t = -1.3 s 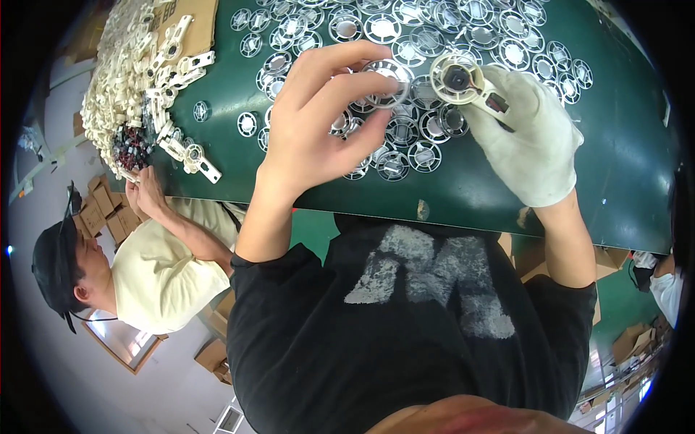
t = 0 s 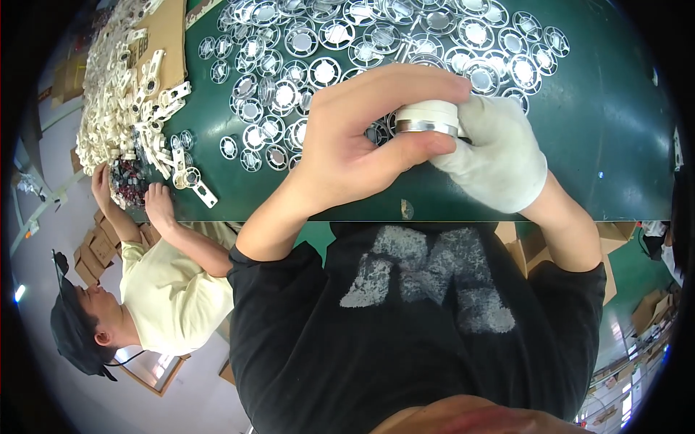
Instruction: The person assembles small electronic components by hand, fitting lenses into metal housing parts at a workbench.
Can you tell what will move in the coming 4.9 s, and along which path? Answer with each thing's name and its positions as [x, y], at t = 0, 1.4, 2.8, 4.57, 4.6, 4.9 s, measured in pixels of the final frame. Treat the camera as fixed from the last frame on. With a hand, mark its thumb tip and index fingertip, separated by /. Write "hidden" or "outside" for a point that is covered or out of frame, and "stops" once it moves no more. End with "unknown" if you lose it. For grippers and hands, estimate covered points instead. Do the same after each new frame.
cream plastic fan housing: hidden [181, 93] [413, 127] [447, 125] [455, 128] [432, 123]
round chrome grille: hidden hidden [381, 126] [421, 145] [422, 145] [429, 141]
left hand: [447, 149]/[450, 81] [184, 109]/[169, 108] [372, 111]/[383, 75] [419, 145]/[427, 88] [423, 146]/[436, 91] [448, 185]/[462, 94]
right hand: [414, 137]/[402, 115] [439, 100]/[429, 74] [436, 118]/[397, 94] [435, 135]/[422, 98] [430, 144]/[424, 113] [414, 160]/[409, 123]

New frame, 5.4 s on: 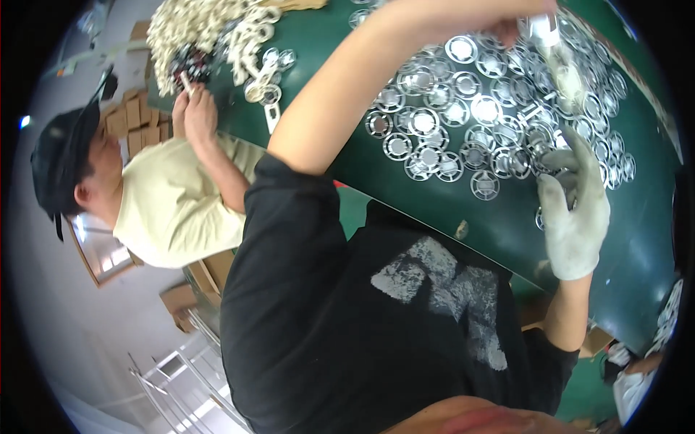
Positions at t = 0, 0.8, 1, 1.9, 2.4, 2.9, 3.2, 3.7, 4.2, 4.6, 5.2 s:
cream plastic fan housing: [271, 107] [280, 93] [433, 97] [559, 153] [548, 168] [551, 170] [550, 175] [547, 169] [561, 68] hidden hidden
round chrome grille: hidden hidden hidden [507, 185] [543, 152] [534, 151] [530, 157] [529, 183] [539, 35] hidden hidden
cream plastic fan housing: hidden hidden hidden hidden hidden hidden [303, 51] [303, 51] [303, 51] [300, 57] [343, 50]
left hand: [547, 17]/[546, 30] [288, 93]/[275, 81] [419, 99]/[402, 68] [486, 195]/[508, 184] [536, 144]/[547, 129] [529, 174]/[552, 131] [529, 179]/[550, 129] [530, 220]/[564, 152] [548, 22]/[534, 34] outside [376, 32]/[367, 12]
right hand: [538, 175]/[563, 133] [528, 171]/[534, 144] [502, 192]/[525, 137] [541, 159]/[562, 131] [534, 168]/[550, 147] [531, 174]/[548, 154] [527, 184]/[546, 150] [514, 192]/[515, 171] [532, 173]/[544, 144] [530, 177]/[534, 151] [523, 181]/[528, 156]

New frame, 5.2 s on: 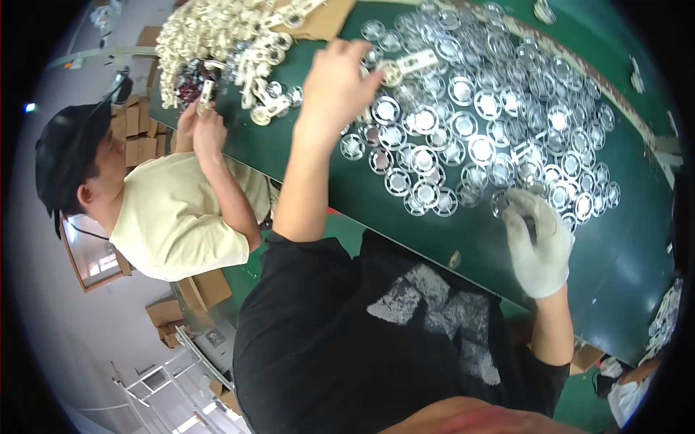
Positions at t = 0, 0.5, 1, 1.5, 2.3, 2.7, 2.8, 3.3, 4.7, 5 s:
cream plastic fan housing: [404, 67] [404, 67] [404, 67] [404, 67] [404, 67] [404, 67] [404, 67] [404, 67] [379, 82] [359, 61]
cream plastic fan housing: [346, 86] [389, 87] [505, 190] [494, 258] [525, 186] [519, 203] [523, 205] [522, 215] hidden hidden
round chrome grille: hidden hidden hidden hidden [509, 125] [529, 189] [531, 190] [527, 198] hidden hidden
left hand: [378, 70]/[371, 49] [393, 64]/[396, 48] [514, 183]/[525, 161] [510, 244]/[499, 221] [510, 130]/[514, 109] [526, 187]/[549, 170] [525, 198]/[551, 171] [521, 221]/[546, 176] [394, 84]/[369, 63] [364, 73]/[345, 51]
right hand: [511, 216]/[516, 193] [510, 214]/[526, 188] [528, 210]/[525, 174] [525, 255]/[483, 263] [521, 208]/[519, 210] [517, 208]/[515, 212] [516, 209]/[511, 206] [525, 228]/[518, 226] [520, 206]/[521, 187] [518, 208]/[518, 191]

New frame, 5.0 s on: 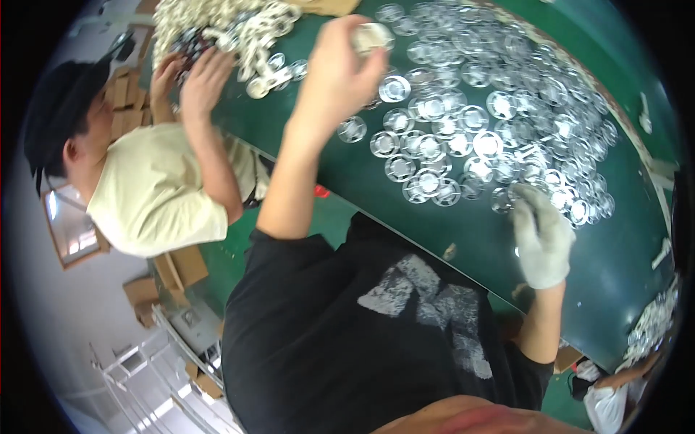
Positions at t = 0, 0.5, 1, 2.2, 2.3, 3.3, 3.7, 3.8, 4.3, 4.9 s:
cream plastic fan housing: [370, 39] [263, 88] hidden hidden hidden hidden hidden hidden hidden hidden
round chrome grille: hidden outside outside [581, 18] [600, 29] [593, 260] [593, 263] [595, 256] [595, 255] [595, 245]
bunch of cream plastic housings: hidden hidden outside outside outside outside outside outside outside [290, 32]
left hand: [374, 52]/[356, 28] [280, 89]/[272, 76] outside outside outside outside outside outside outside outside
right hand: [517, 206]/[519, 189] [519, 206]/[515, 192] outside [571, 30]/[579, 31] [585, 41]/[594, 42] [587, 249]/[602, 248] [586, 251]/[601, 253] [586, 246]/[601, 247] [589, 243]/[602, 243] [587, 231]/[601, 228]

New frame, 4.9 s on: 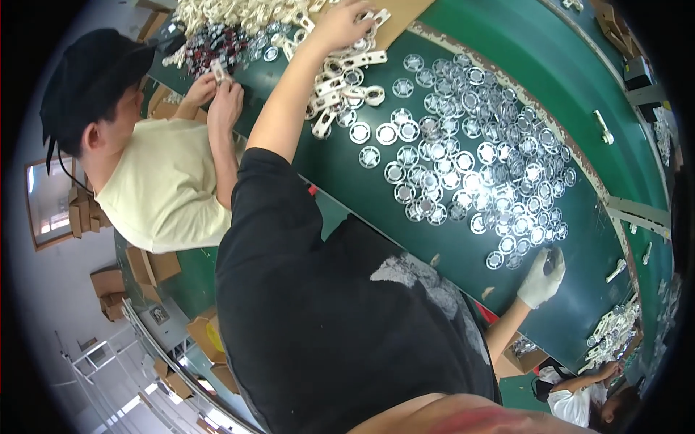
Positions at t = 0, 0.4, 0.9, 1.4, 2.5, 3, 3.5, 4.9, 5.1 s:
round chrome grille: [551, 260] [530, 261] [494, 261] hidden hidden hidden hidden hidden hidden
bunch of cream plastic housings: [339, 71] [329, 84] stops
cream plastic fan housing: [325, 122] [330, 107] [328, 94] [504, 178] [536, 242] [549, 248] [550, 244] [460, 253] [461, 255]
round chrome grille: hidden hidden hidden hidden [393, 172] [400, 182] [425, 195] [468, 235] [468, 238]
left hand: [365, 18]/[364, 3] [333, 118]/[314, 106] [330, 118]/[320, 113] [469, 213]/[474, 188] [392, 169]/[365, 128] [401, 178]/[403, 160] [424, 214]/[431, 186] [456, 250]/[476, 229] [456, 250]/[478, 231]
right hand: [546, 250]/[558, 248] [528, 228]/[545, 220] [508, 184]/[519, 168] [478, 202]/[480, 180] [523, 234]/[532, 229] [534, 234]/[540, 230] [529, 240]/[531, 226] [462, 260]/[461, 263] [462, 262]/[461, 265]

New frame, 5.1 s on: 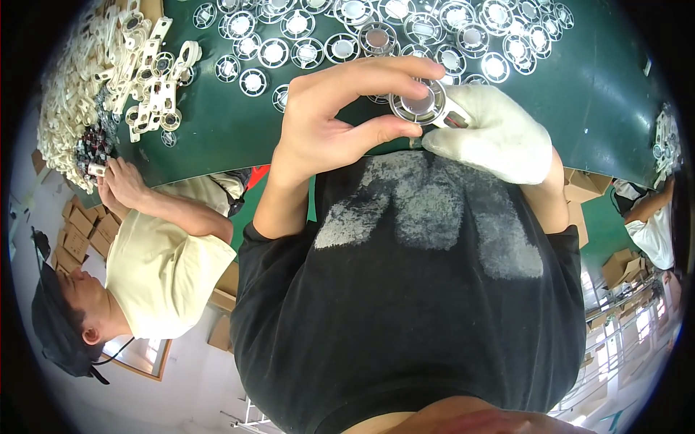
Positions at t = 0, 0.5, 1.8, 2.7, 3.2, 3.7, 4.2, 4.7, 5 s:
cream plastic fan housing: hidden hidden hidden [395, 117] [455, 100] [451, 101] [445, 98] [457, 110] [441, 103]
round chrome grille: hidden hidden [371, 88] [375, 85] [377, 83] [424, 96] [414, 89] [444, 115] [436, 113]
left hand: [411, 129]/[418, 85] [414, 132]/[413, 83] [166, 6]/outside [430, 150]/[392, 86] [387, 96]/[382, 53] [427, 114]/[417, 66] [423, 112]/[416, 58] [440, 137]/[453, 91] [447, 122]/[457, 81]
right hand: [433, 138]/[438, 137] [424, 143]/[426, 142] [422, 104]/[410, 70] [417, 106]/[409, 78] [455, 110]/[475, 97] [446, 102]/[462, 82] [443, 105]/[457, 79] [423, 128]/[443, 134] [423, 121]/[423, 99]

